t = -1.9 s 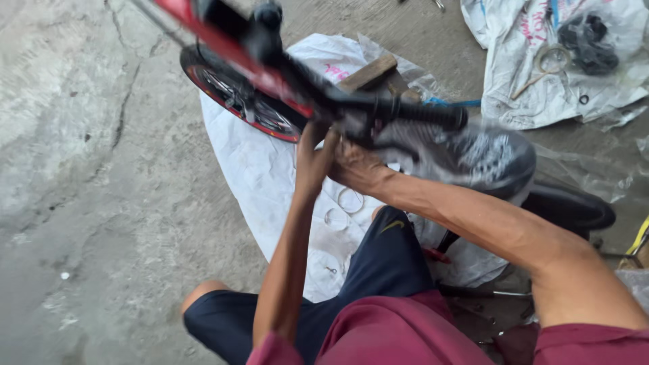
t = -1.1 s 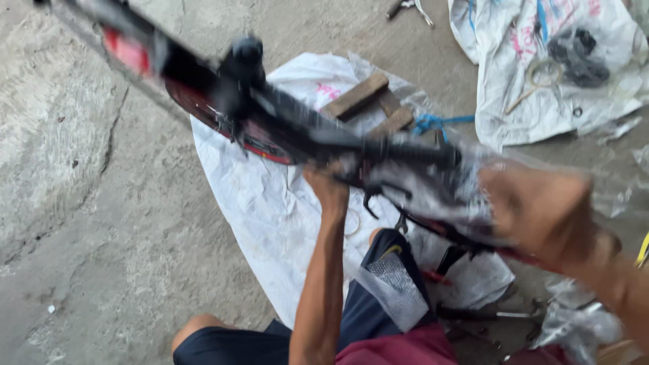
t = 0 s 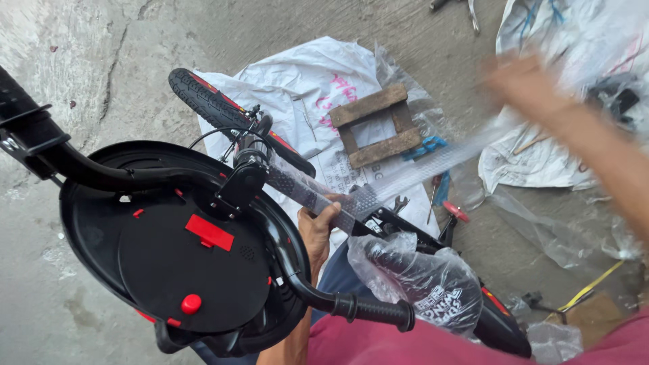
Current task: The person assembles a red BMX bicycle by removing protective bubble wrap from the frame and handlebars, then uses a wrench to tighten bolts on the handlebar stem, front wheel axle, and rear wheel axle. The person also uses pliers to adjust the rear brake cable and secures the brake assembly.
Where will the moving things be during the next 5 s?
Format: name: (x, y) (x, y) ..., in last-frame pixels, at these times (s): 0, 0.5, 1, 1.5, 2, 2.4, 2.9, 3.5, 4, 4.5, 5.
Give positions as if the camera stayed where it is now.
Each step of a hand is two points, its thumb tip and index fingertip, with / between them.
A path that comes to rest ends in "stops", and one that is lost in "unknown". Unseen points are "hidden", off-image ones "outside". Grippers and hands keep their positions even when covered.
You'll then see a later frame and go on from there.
long strip of bubble wrap: (436, 165) (369, 207) (355, 220) (393, 234) (337, 291) (410, 211) (381, 230) (392, 234) (380, 261) (390, 227) (373, 251)
left hand: (336, 207)/(338, 199) (335, 207)/(335, 202) (350, 182)/(348, 187) (377, 222)/(370, 218) (358, 207)/(357, 202) (361, 211)/(358, 204) (363, 240)/(347, 220) (377, 232)/(381, 231) (394, 190)/(403, 187) (395, 229)/(397, 221) (394, 215)/(393, 212)
right hand: (456, 85)/(474, 53) (378, 210)/(388, 200) (368, 231)/(371, 221) (355, 231)/(362, 224) (307, 323)/(307, 313) (414, 207)/(407, 184) (386, 231)/(387, 221) (403, 237)/(413, 228) (381, 276)/(387, 272) (356, 241)/(366, 228) (311, 299)/(317, 286)

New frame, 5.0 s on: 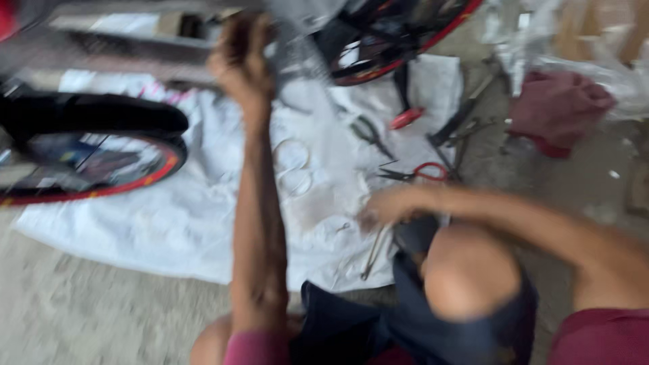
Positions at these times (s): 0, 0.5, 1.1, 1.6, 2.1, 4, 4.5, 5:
red-handled scissors: (418, 173) (413, 181) (376, 41) (334, 37) (332, 65) (423, 121) stops
thin whitish roll of clear tape: (296, 181) (296, 181) (296, 181) (296, 181) (296, 181) (296, 181) (298, 189) (303, 152)
long strip of bubble wrap: (309, 91) (277, 74) (311, 79) (308, 77) hidden hidden hidden hidden
left hand: (261, 21)/(257, 21) (239, 27)/(205, 15) (277, 38)/(252, 40) (283, 50)/(252, 38) (261, 53)/outside unknown
right hand: (357, 231)/(349, 219) (417, 188)/(408, 165) (368, 69)/(392, 21) (322, 72)/(374, 37) (331, 90)/(364, 57) (285, 54)/(277, 65) (314, 188)/(302, 188) (313, 160)/(302, 154)

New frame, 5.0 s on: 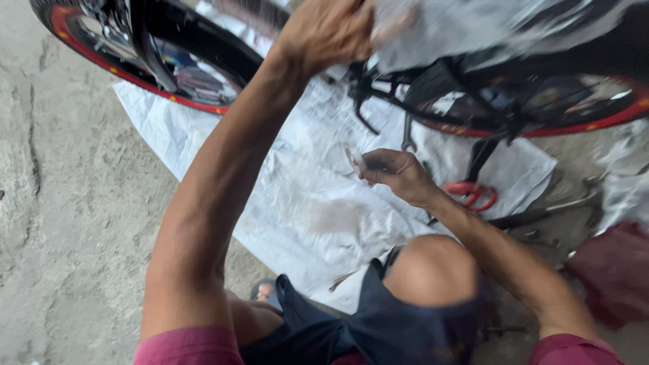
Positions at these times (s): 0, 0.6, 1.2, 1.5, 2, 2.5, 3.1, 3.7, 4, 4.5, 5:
thin whitish roll of clear tape: (356, 162) (375, 148) (420, 31) (392, 76) (417, 51) (409, 51) (402, 59) (408, 62) (413, 100) (412, 22) (400, 42)
right hand: (361, 174)/(355, 163) (366, 142)/(369, 124) (419, 52)/(438, 28) (398, 102)/(407, 77) (404, 81)/(436, 38) (397, 93)/(426, 51) (393, 94)/(419, 50) (405, 67)/(414, 47) (425, 82)/(423, 83) (411, 23)/(422, 2) (388, 60)/(418, 38)

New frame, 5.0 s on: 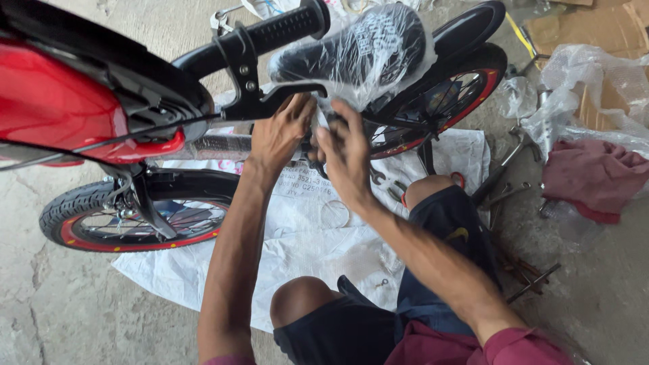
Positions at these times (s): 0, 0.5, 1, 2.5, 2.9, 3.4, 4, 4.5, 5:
thin whitish roll of clear tape: (321, 120) (314, 136) hidden hidden hidden (326, 114) (305, 135) (272, 140) (232, 145)
left hand: (301, 120)/(312, 99) (299, 121)/(309, 94) (299, 118)/(306, 92) (314, 108)/(316, 102) (310, 127)/(313, 106) (302, 138)/(301, 127) (308, 158)/(307, 141) (304, 113)/(306, 99) (212, 131)/(203, 117)
right hand: (319, 131)/(330, 109) (308, 127)/(307, 119) (295, 115)/(292, 107) (247, 67)/(237, 57) (308, 124)/(291, 117) (340, 122)/(345, 105) (306, 111)/(303, 114) (270, 195)/(269, 199) (224, 118)/(217, 111)

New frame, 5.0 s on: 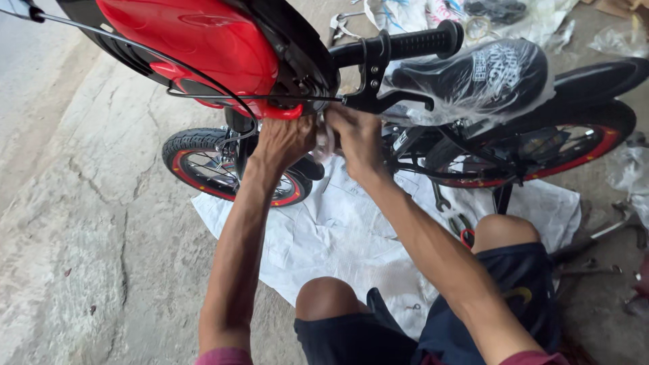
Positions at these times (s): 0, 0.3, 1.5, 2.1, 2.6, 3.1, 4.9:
left hand: (311, 120)/(308, 106) (316, 118)/(318, 101) (322, 114)/(318, 104) (319, 116)/(320, 103) (318, 112)/(322, 96) (320, 110)/(322, 97) (315, 140)/(318, 139)
right hand: (328, 112)/(324, 105) (323, 94)/(330, 83) (339, 135)/(334, 115) (342, 96)/(342, 75) (320, 65)/(323, 58) outside (388, 240)/(362, 218)

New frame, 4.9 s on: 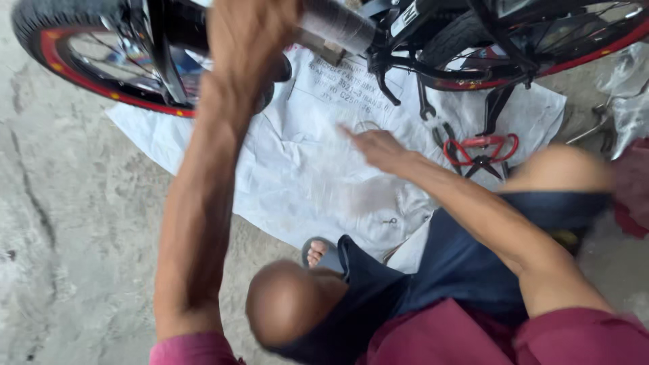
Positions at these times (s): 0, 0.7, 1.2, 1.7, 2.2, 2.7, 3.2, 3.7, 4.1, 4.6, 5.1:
long strip of bubble wrap: (340, 162) (338, 160) (475, 151) (550, 108) (503, 61) (254, 82) (207, 97) (195, 71) (205, 99) (208, 82) (210, 83)
left hand: (276, 9)/(281, 8) (338, 136)/(318, 124) (399, 137)/(402, 132) (496, 85)/(501, 77) (444, 91)/(450, 73) (172, 80)/(163, 64) (178, 74)/(170, 69) (200, 89)/(193, 68) (176, 64)/(190, 17) (180, 51)/(193, 37) (140, 64)/(170, 26)
right hand: (366, 151)/(336, 126) (389, 194)/(376, 179) (516, 144)/(520, 130) (575, 78)/(562, 72) (526, 66)/(523, 29) (255, 80)/(254, 74) (228, 90)/(222, 71) (217, 67)/(218, 59) (201, 46)/(194, 31) (216, 60)/(211, 33) (206, 53)/(211, 46)

